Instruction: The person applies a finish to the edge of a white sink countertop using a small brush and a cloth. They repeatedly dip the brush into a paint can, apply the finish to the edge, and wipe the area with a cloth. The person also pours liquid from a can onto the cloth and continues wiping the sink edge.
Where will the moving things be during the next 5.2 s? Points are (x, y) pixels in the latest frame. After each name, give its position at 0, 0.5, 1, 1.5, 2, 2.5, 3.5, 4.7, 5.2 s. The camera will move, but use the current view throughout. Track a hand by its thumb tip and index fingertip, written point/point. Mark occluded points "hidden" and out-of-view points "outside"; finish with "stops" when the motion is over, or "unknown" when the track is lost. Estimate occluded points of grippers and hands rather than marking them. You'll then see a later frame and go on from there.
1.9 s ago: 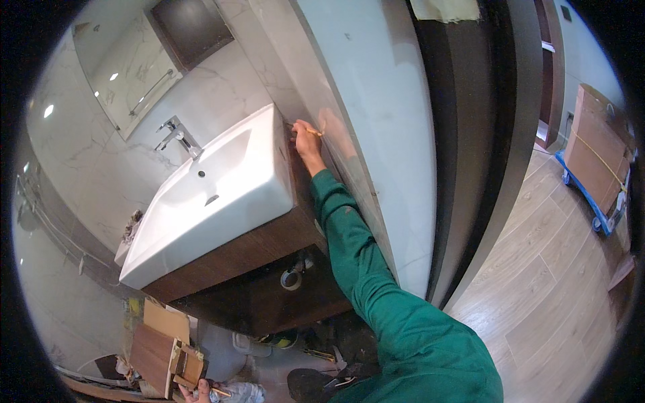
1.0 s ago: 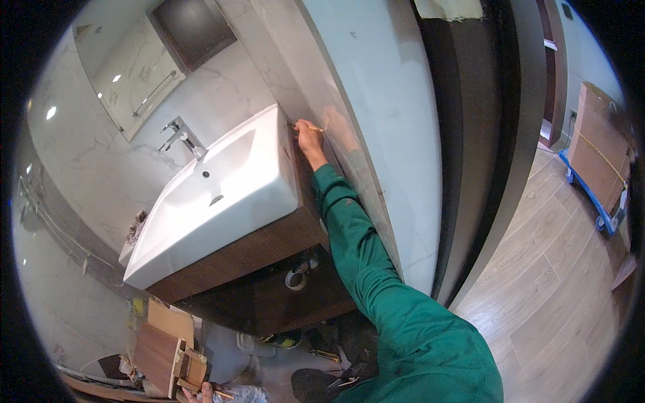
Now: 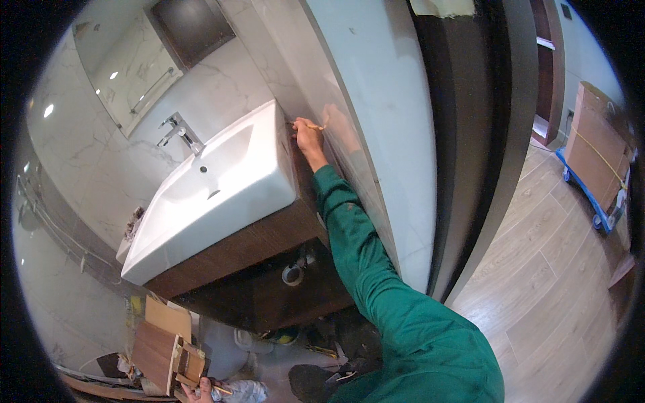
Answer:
paintbrush with thick yellow handle: (309, 126) (312, 130) (314, 135) (314, 134) (314, 136) (317, 143) (325, 161) (337, 190) (341, 202)
small square tray of brown paint: (190, 365) (192, 364) (192, 364) (192, 365) (193, 362) (193, 362) (195, 362) (202, 360) (202, 358)
right hand: (299, 120)/(296, 118) (300, 126)/(297, 123) (300, 131)/(301, 125) (301, 133)/(303, 126) (299, 133)/(301, 125) (301, 138)/(301, 130) (309, 153)/(305, 145) (319, 181)/(313, 168) (324, 193)/(316, 178)

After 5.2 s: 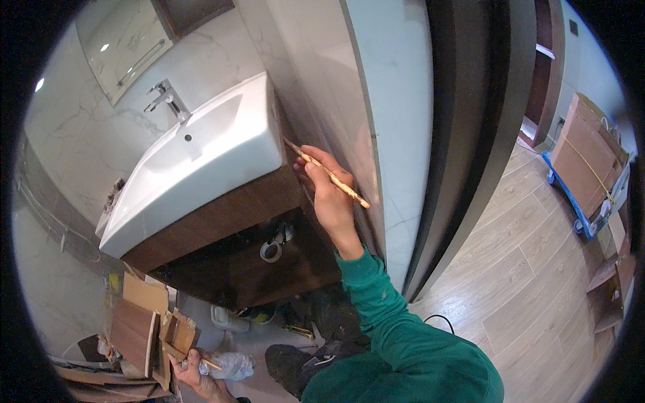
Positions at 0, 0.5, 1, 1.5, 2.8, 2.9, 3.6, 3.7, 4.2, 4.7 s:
paintbrush with thick yellow handle: (326, 173) (331, 187) (340, 204) (349, 209) (295, 286) (295, 286) (268, 289) (270, 290) (245, 311) (249, 305)
small square tray of brown paint: (179, 334) (182, 334) (186, 333) (190, 336) (209, 338) (211, 338) (232, 339) (235, 339) (245, 335) (251, 334)
thin wooden-handled brush: (207, 363) (208, 360) (216, 362) (221, 364) (237, 362) (238, 362) (256, 357) stops
stained white cloth: (231, 366) (232, 365) (237, 366) (240, 368) (243, 367) (244, 367) (255, 367) stops
left hand: (189, 347)/(169, 338) (193, 346)/(173, 336) (199, 347)/(179, 336) (203, 352)/(180, 338) (223, 350)/(201, 340) (225, 350)/(202, 339) (245, 349)/(221, 342) (248, 349)/(226, 341) (257, 350)/(232, 334) (260, 353)/(237, 331)
right hand: (310, 163)/(303, 148) (317, 177)/(308, 160) (326, 195)/(317, 174) (338, 202)/(329, 176) (304, 289)/(293, 274) (296, 290)/(286, 278) (271, 294)/(267, 287) (269, 297)/(268, 288) (240, 309)/(248, 320) (245, 310)/(247, 315)

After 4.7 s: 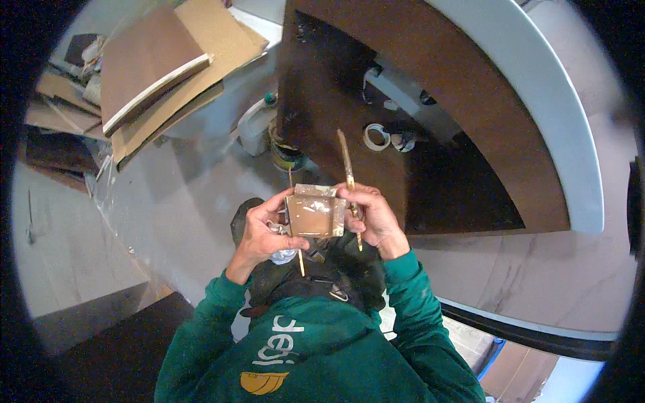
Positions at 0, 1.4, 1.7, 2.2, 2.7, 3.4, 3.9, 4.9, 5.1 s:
paintbrush with thick yellow handle: (352, 187) (376, 195) (376, 183) (398, 182) (394, 165) (410, 181) (424, 198) (377, 171) (378, 169)
small square tray of brown paint: (315, 214) (330, 235) (340, 228) (377, 193) (385, 146) (399, 155) (420, 166) (362, 152) (360, 153)
thin wooden-handled brush: (298, 247) (306, 242) (305, 243) (260, 245) (221, 258) (332, 181) (308, 197) (251, 238) (257, 235)
stained white cloth: (282, 250) (280, 242) (278, 243) (244, 254) (223, 276) (297, 179) (327, 164) (243, 255) (251, 252)
roll of masking tape: (377, 137) (377, 137) (377, 137) (377, 137) (377, 137) (377, 137) (373, 146) (361, 162) (361, 162)
left hand: (307, 246)/(295, 187) (312, 237)/(305, 177) (310, 235)/(300, 174) (260, 235)/(244, 186) (224, 256)/(203, 221) (338, 176)/(340, 163) (373, 171)/(376, 159) (242, 219)/(245, 210) (251, 217)/(255, 208)
right hand: (343, 188)/(333, 191) (370, 188)/(355, 190) (365, 185)/(353, 185) (393, 176)/(387, 177) (393, 153)/(390, 158) (410, 170)/(404, 176) (430, 186)/(424, 188) (372, 164)/(370, 169) (373, 165)/(371, 169)

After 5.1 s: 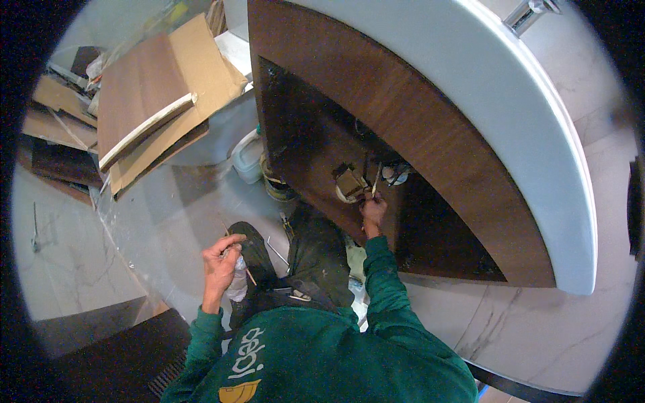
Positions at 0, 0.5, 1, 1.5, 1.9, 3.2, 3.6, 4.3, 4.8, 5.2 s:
paintbrush with thick yellow handle: (372, 194) (375, 203) (329, 226) (352, 213) (342, 198) (347, 194) stops
thin wooden-handled brush: (243, 264) (249, 262) (310, 231) (296, 244) (286, 256) (351, 208) (337, 192) (353, 203) hidden hidden
stained white cloth: (237, 280) (242, 278) (287, 257) (272, 263) (263, 272) (280, 259) (248, 285) (305, 231) (334, 249) (369, 253)
left hand: (237, 247)/(241, 238) (242, 245)/(248, 236) (311, 224)/(311, 215) (295, 231)/(294, 221) (282, 241)/(280, 231) (301, 226)/(295, 210) (257, 246)/(254, 239) (273, 187)/(298, 187) (326, 233)/(322, 217) (351, 277)/(363, 271)
right hand: (367, 190)/(365, 194) (375, 199)/(372, 198) (331, 218)/(324, 215) (351, 196)/(352, 194) (352, 182)/(360, 184) (352, 201)/(353, 202) (347, 189)/(350, 191) (310, 246)/(320, 215) (359, 240)/(355, 222) (375, 265)/(376, 235)

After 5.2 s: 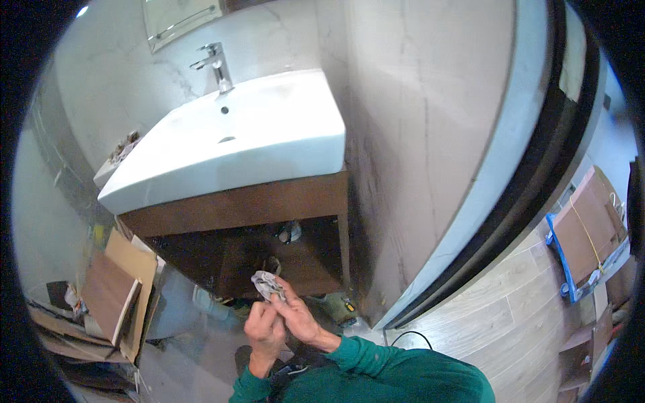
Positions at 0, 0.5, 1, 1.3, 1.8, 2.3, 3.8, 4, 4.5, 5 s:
stained white cloth: (270, 289) (308, 292) (291, 290) (360, 221) (337, 142) (338, 149) (369, 240) (366, 273) (339, 291) (329, 281)
left hand: (279, 312)/(278, 302) (295, 306)/(286, 287) (295, 284)/(289, 259) (214, 169)/(206, 141) (232, 108)/(217, 91) (239, 104)/(221, 86) (242, 100)/(216, 85) (242, 93)/(213, 84) (211, 105)/(196, 79) (194, 93)/(185, 82)
right hand: (275, 292)/(267, 276) (327, 276)/(316, 257) (291, 303)/(290, 260) (353, 234)/(366, 204) (337, 145)/(335, 131) (337, 149)/(334, 136) (372, 227)/(368, 222) (371, 247)/(366, 254) (331, 288)/(354, 268) (324, 276)/(351, 255)

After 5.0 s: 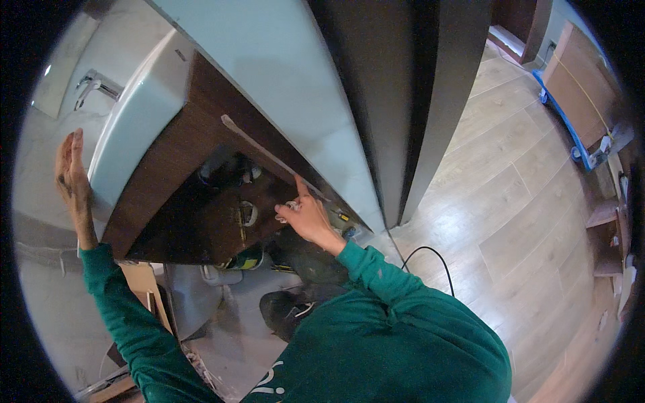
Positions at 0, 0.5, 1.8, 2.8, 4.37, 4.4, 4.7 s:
stained white cloth: (290, 211) (297, 201) (280, 255) (258, 315) (244, 221) (248, 217) (246, 148)
left hand: (76, 138)/(73, 132) (79, 136)/(73, 133) (83, 202)/(74, 199) (241, 308)/(243, 303) (244, 214)/(235, 198) (247, 212)/(239, 195) (138, 196)/(114, 163)
right hand: (280, 209)/(304, 174) (284, 198)/(295, 174) (261, 238)/(255, 238) (253, 243)/(253, 235) (260, 243)/(239, 202) (261, 241)/(238, 201) (255, 163)/(247, 124)

